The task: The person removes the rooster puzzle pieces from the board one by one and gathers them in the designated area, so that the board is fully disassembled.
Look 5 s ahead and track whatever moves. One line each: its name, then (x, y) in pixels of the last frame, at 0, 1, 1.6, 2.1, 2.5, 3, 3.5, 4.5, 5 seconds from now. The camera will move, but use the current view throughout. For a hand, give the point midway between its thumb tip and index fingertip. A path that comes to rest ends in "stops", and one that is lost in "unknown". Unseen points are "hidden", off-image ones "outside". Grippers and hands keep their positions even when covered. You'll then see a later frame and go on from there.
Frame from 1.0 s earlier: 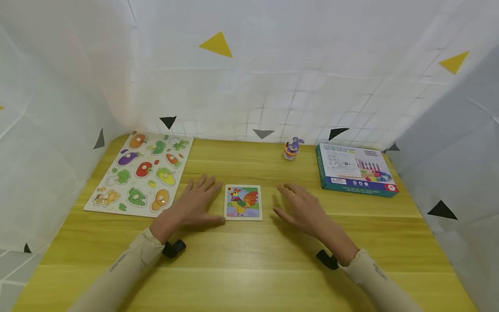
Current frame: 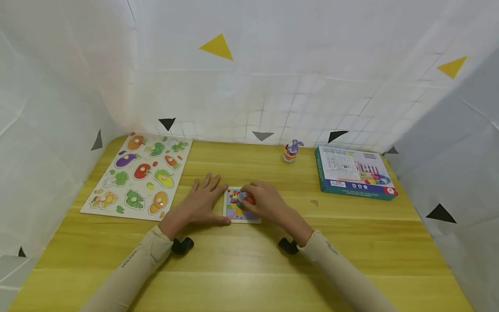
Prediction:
jigsaw piece with red rooster comb: (233, 194) (232, 187) (233, 186) (232, 186) (230, 187) (235, 187) (252, 187) (272, 185) (271, 187)
right hand: (245, 198) (235, 191) (235, 190) (233, 189) (232, 188) (238, 189) (252, 189) (273, 187) (274, 190)

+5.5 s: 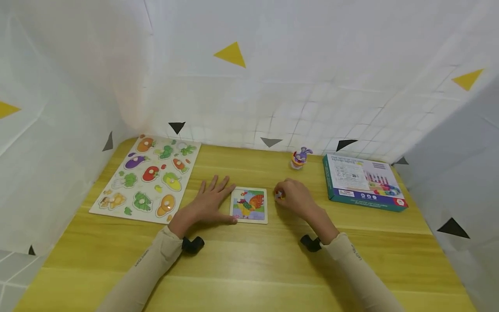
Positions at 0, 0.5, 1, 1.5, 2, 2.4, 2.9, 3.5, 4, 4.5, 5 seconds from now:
right hand: (280, 197) (281, 196) (280, 194) (274, 193) (262, 196) (253, 197) (242, 199) stops

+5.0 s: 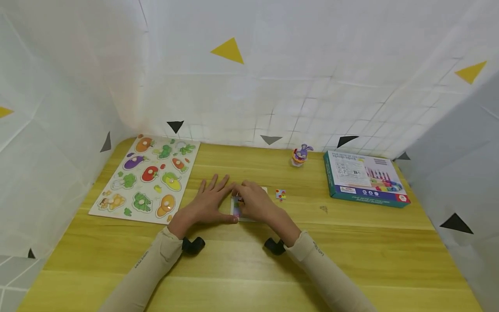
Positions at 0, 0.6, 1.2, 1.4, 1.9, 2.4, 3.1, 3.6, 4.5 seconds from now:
jigsaw piece with rooster chest: (239, 200) (240, 199) (237, 200) (237, 200) (245, 200) (250, 201) (272, 202) (280, 204) (281, 205)
right hand: (242, 200) (240, 203) (239, 203) (240, 203) (245, 203) (255, 205) (274, 205) (282, 206) (284, 207)

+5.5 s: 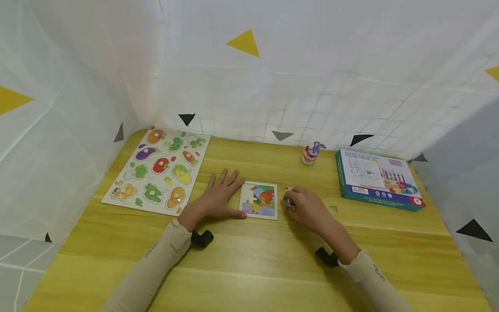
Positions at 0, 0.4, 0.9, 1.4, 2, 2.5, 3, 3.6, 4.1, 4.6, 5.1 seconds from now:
right hand: (292, 206) (292, 206) (292, 204) (291, 204) (282, 203) (270, 204) (261, 205) (254, 206) (250, 206) stops

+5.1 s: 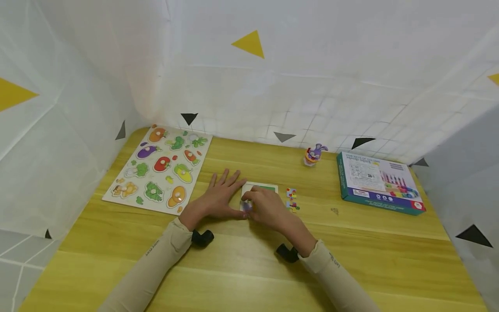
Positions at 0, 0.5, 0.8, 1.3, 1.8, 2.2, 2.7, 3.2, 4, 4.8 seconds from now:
purple corner jigsaw piece: (246, 206) (246, 207) (247, 207) (247, 206) (247, 207) (250, 208) (262, 211) (275, 215) (288, 219) (291, 220)
right hand: (248, 208) (249, 209) (249, 210) (249, 209) (249, 211) (251, 211) (262, 212) (276, 217) (290, 222) (293, 223)

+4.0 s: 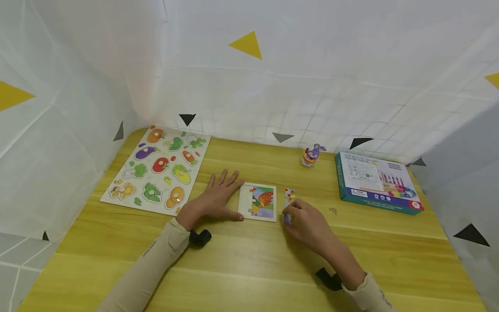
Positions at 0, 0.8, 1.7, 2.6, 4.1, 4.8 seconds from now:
right hand: (289, 222) (291, 223) (288, 214) (271, 202) (255, 194) (256, 194)

